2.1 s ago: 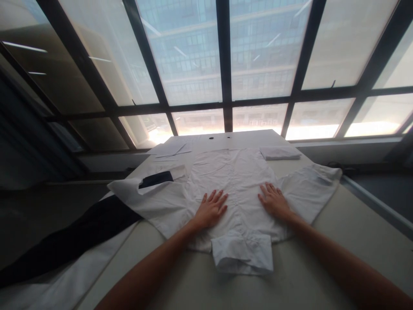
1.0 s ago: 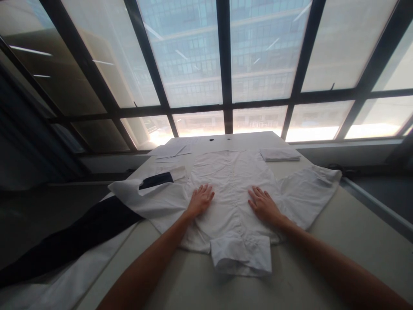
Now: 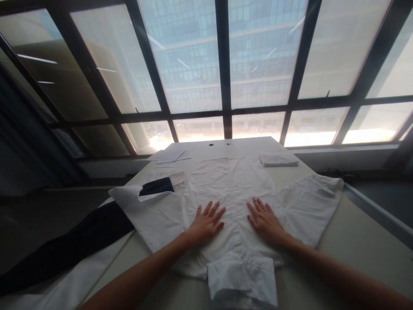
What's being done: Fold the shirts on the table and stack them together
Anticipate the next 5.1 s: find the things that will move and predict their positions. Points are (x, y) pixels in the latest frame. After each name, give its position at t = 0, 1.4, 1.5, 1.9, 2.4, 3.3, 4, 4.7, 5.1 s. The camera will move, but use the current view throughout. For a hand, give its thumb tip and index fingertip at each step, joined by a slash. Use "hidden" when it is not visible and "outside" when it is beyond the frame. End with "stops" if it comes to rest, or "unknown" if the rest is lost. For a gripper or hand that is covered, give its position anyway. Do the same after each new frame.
left hand: (223, 222)/(225, 208) (229, 191)/(225, 184) (229, 191)/(225, 184) (231, 192)/(228, 183) (230, 192)/(228, 184) (231, 197)/(229, 188) stops

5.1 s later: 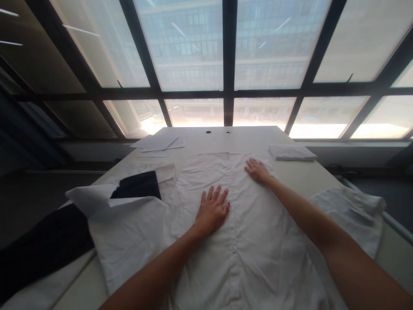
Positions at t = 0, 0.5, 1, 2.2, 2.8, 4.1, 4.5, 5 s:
left hand: (229, 203)/(228, 190) (229, 203)/(228, 189) (232, 200)/(229, 187) (206, 169)/(203, 164) (221, 169)/(221, 163) (236, 172)/(232, 160) stops
right hand: (245, 168)/(246, 161) (234, 173)/(237, 166) (231, 184)/(230, 175) (229, 184)/(229, 174) (229, 184)/(230, 174) (229, 163)/(226, 160) (232, 156)/(233, 152) (244, 165)/(242, 159)

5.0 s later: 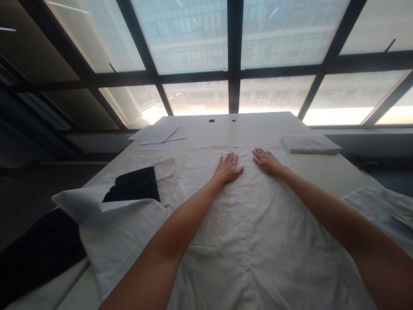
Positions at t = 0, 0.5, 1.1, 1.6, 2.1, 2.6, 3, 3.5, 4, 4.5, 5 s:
left hand: (243, 167)/(237, 156) (243, 166)/(237, 155) (242, 162)/(239, 155) (260, 213)/(259, 197) (254, 211)/(258, 196) stops
right hand: (253, 159)/(250, 152) (258, 155)/(260, 148) (271, 169)/(273, 160) (267, 172)/(268, 162) (270, 184)/(271, 173) (277, 181)/(279, 171) (277, 182)/(278, 171) (280, 181)/(282, 171) (258, 194)/(257, 181) (267, 188)/(270, 175) (273, 185)/(273, 174)

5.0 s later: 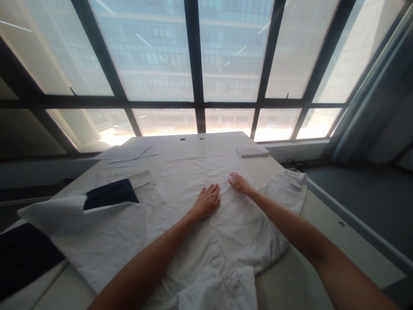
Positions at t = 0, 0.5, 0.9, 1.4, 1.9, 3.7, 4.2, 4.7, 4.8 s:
right hand: (230, 179)/(230, 173) (287, 183)/(292, 175) (299, 181)/(296, 178) (291, 171)/(288, 174) (246, 206)/(239, 203) (278, 239)/(267, 228) (263, 200)/(258, 195) (255, 188)/(254, 189) (255, 187)/(254, 189)

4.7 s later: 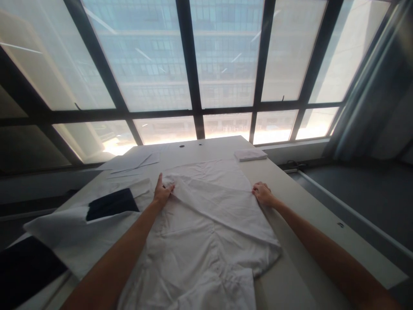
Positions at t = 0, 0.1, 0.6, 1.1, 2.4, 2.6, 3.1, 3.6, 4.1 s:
right hand: (253, 191)/(252, 193) (254, 191)/(253, 193) (255, 192)/(254, 193) (255, 192)/(254, 193) (269, 225)/(264, 210) (277, 205)/(276, 195) (232, 205)/(236, 193) (249, 197)/(258, 188) (258, 189)/(258, 189)

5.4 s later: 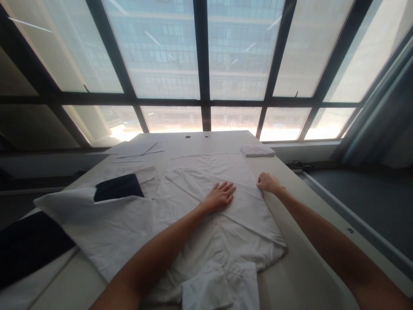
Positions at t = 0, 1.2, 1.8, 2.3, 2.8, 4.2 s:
right hand: (260, 184)/(259, 185) (246, 183)/(251, 176) (238, 195)/(239, 185) (238, 195)/(240, 185) (237, 195)/(242, 184) (258, 187)/(259, 181)

